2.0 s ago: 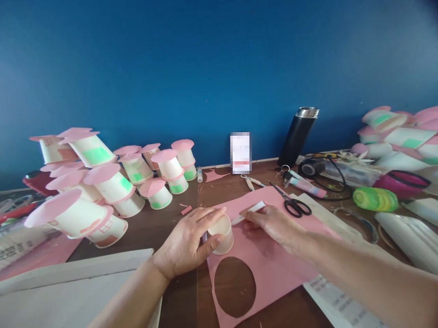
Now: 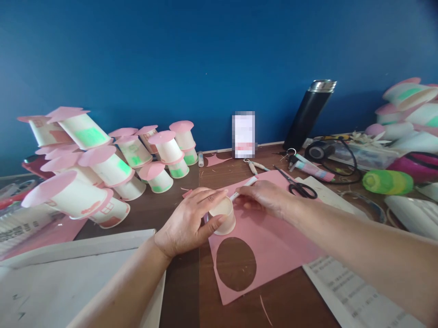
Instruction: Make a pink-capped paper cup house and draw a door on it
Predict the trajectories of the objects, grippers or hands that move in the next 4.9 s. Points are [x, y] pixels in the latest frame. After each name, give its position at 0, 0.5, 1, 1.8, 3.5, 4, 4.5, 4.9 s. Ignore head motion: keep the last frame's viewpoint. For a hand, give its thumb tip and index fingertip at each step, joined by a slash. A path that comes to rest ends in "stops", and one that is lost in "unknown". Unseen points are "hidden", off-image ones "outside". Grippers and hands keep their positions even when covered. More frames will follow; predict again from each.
plain white paper cup: [222, 216] [223, 214] [228, 212] [239, 211] [237, 211] [233, 210] [232, 210] [228, 212]
white marker with pink end: [243, 188] [236, 180] [229, 179] [219, 177] hidden hidden [197, 179] [252, 158]
right hand: [233, 187]/[233, 192] [224, 184]/[223, 186] unknown

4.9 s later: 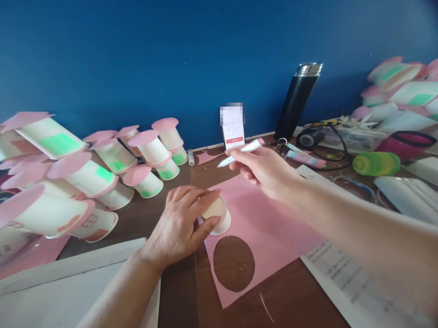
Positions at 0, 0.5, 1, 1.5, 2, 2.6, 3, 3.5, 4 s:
plain white paper cup: [216, 215] hidden [127, 150] [186, 162] [209, 163] stops
white marker with pink end: [241, 152] [268, 195] [264, 204] [256, 206] [254, 210] [259, 209] [256, 213] [254, 211] [308, 156]
small pink marker cap: hidden hidden hidden hidden [181, 196] [212, 201] [224, 208] [224, 208] [285, 154]
left hand: [216, 217]/[220, 192] [179, 197]/[174, 169] [173, 184]/[148, 162] [189, 186]/[177, 166] [179, 193]/[179, 199] [205, 204]/[211, 200] [214, 210]/[220, 209] [219, 211]/[224, 207] [203, 202]/[208, 185]
right hand: [229, 151]/[227, 158] [257, 195]/[247, 184] [255, 213]/[245, 193] [253, 212]/[239, 197] [250, 214]/[236, 199] [253, 208]/[235, 203] [244, 213]/[228, 208] [243, 212]/[231, 207] [302, 149]/[295, 154]

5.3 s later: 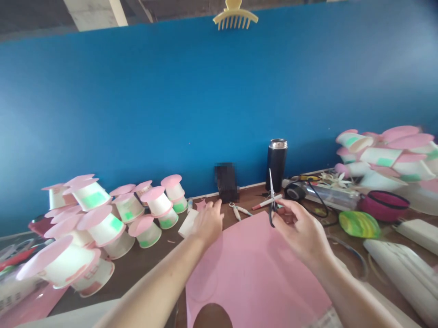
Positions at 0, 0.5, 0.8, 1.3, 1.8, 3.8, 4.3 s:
black-handled scissors: [274, 204] [263, 207] [262, 208] [283, 199] [288, 202] [220, 271] [239, 249]
pink paper sheet with round hole: [250, 272] [250, 272] [250, 272] [249, 273] [250, 273] [158, 219] [157, 212]
left hand: [220, 213]/[220, 201] [214, 197]/[223, 180] [221, 199]/[220, 190] [232, 237]/[221, 220] [231, 248]/[223, 231] [166, 198]/[167, 197] [166, 196]/[167, 196]
right hand: [273, 214]/[272, 203] [267, 219]/[265, 207] [267, 220]/[263, 207] [276, 216]/[282, 199] [277, 221]/[285, 200] [222, 293]/[219, 282] [241, 251]/[234, 249]

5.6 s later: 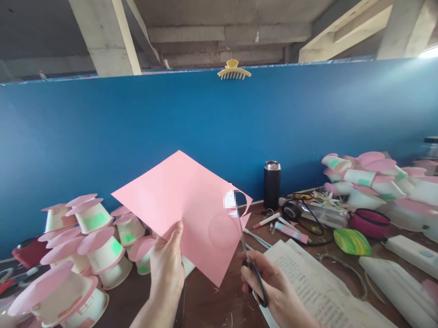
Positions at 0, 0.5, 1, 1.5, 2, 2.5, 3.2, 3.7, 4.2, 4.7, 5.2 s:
pink paper sheet with round hole: [190, 208] [205, 221] [206, 227] [205, 227] [201, 224] [194, 207] [193, 212] [191, 212] [191, 204] [192, 206] [192, 211]

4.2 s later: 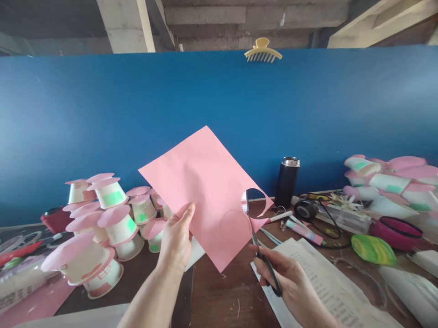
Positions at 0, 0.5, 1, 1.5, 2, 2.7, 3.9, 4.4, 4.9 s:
black-handled scissors: [259, 252] [259, 254] [259, 253] [258, 257] [257, 259] [257, 261] [255, 264] [254, 267] [252, 270]
pink paper sheet with round hole: [205, 191] [206, 194] [206, 198] [210, 207] [211, 208] [212, 211] stops
right hand: [255, 257]/[246, 248] [254, 257]/[246, 249] [255, 259]/[245, 250] [252, 261]/[244, 251] [251, 263]/[242, 259] [250, 266]/[257, 282] [249, 272]/[239, 268] [247, 276]/[247, 285] [247, 280]/[245, 286]

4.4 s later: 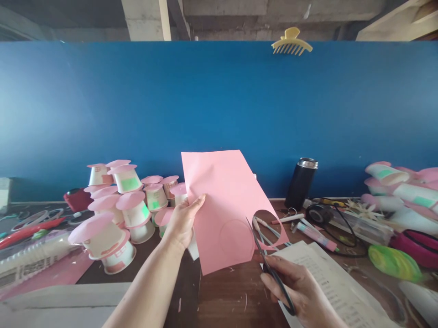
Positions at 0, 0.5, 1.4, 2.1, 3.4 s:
black-handled scissors: [266, 264] [264, 267] [265, 270] [262, 274] [266, 263]
pink paper sheet with round hole: [226, 207] [226, 208] [228, 212] [228, 214] [234, 212]
left hand: [208, 194]/[209, 193] [206, 194]/[207, 193] [211, 198]/[213, 196] [210, 199]/[208, 203] [201, 186]/[218, 189]
right hand: [260, 271]/[258, 280] [259, 276]/[256, 281] [259, 279]/[247, 270] [254, 289]/[245, 285] [260, 267]/[263, 283]

